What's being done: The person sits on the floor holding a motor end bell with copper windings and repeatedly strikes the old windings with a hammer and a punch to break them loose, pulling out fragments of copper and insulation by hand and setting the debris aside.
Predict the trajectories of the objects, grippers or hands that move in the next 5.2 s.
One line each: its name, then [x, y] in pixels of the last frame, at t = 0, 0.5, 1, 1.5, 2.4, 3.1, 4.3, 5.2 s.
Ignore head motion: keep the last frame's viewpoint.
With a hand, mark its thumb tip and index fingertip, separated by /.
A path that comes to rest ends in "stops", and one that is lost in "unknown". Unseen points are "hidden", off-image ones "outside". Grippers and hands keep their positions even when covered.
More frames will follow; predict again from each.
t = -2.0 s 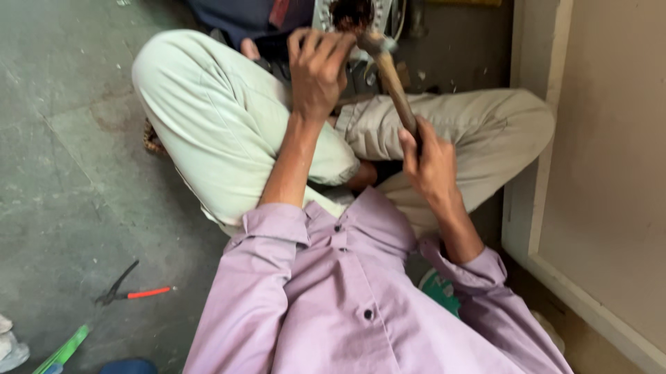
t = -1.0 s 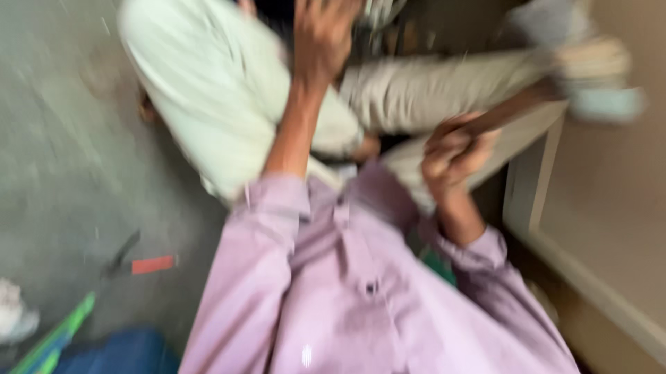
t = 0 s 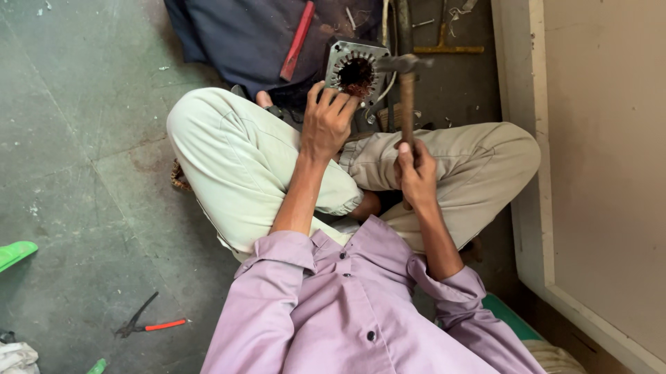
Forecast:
wooden-handled hammer: [407, 112] [395, 124] [392, 79] [383, 68] [395, 76] [422, 89] [411, 96] [451, 73]
square metal motor stator with copper windings: [356, 72] [355, 70] [350, 75] [341, 49] [343, 50] [353, 48] stops
thin metal punch: [360, 96] [355, 98] [346, 101] [320, 66] [327, 63] [358, 63] [357, 54] [367, 60]
left hand: [347, 108]/[353, 97] [349, 104]/[350, 94] [348, 103]/[342, 97] [328, 69]/[321, 61] [336, 68]/[328, 61] [359, 72]/[355, 60] [361, 65]/[365, 65] [362, 72]/[362, 63]
right hand: [402, 146]/[397, 149] [386, 158]/[390, 165] [369, 98]/[378, 98] [360, 94]/[370, 93] [371, 93]/[376, 89] [429, 127]/[419, 133] [425, 126]/[418, 131] [453, 121]/[447, 117]

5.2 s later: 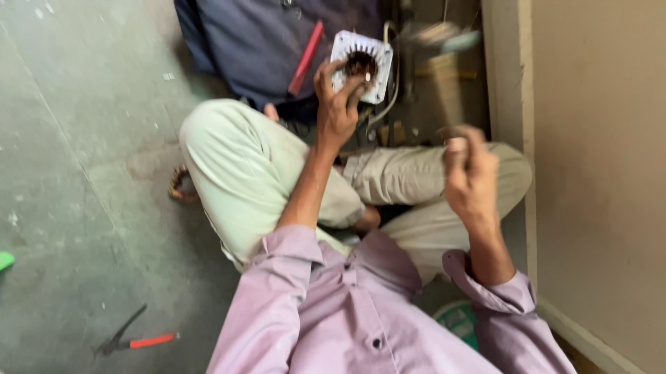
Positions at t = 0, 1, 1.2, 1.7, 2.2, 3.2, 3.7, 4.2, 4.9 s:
wooden-handled hammer: [450, 96] [395, 121] [496, 110] [485, 90] [414, 100] [400, 109] [411, 130] [412, 134] [514, 124]
thin metal punch: [366, 78] [365, 80] [365, 80] [357, 68] [352, 77] [345, 65] [355, 92] [362, 104] hidden
left hand: [361, 89]/[362, 80] [359, 87]/[362, 73] [359, 89]/[361, 72] [362, 79]/[358, 68] [358, 87]/[356, 79] [352, 76]/[346, 67] [365, 97]/[360, 89] [365, 107]/[361, 99] [376, 88]/[374, 80]
right hand: [451, 140]/[444, 136] [419, 159]/[420, 167] [454, 157]/[441, 158] [477, 129]/[452, 133] [417, 127]/[401, 138] [402, 138]/[386, 144] [413, 158]/[395, 162] [412, 165]/[395, 166] [466, 155]/[467, 135]

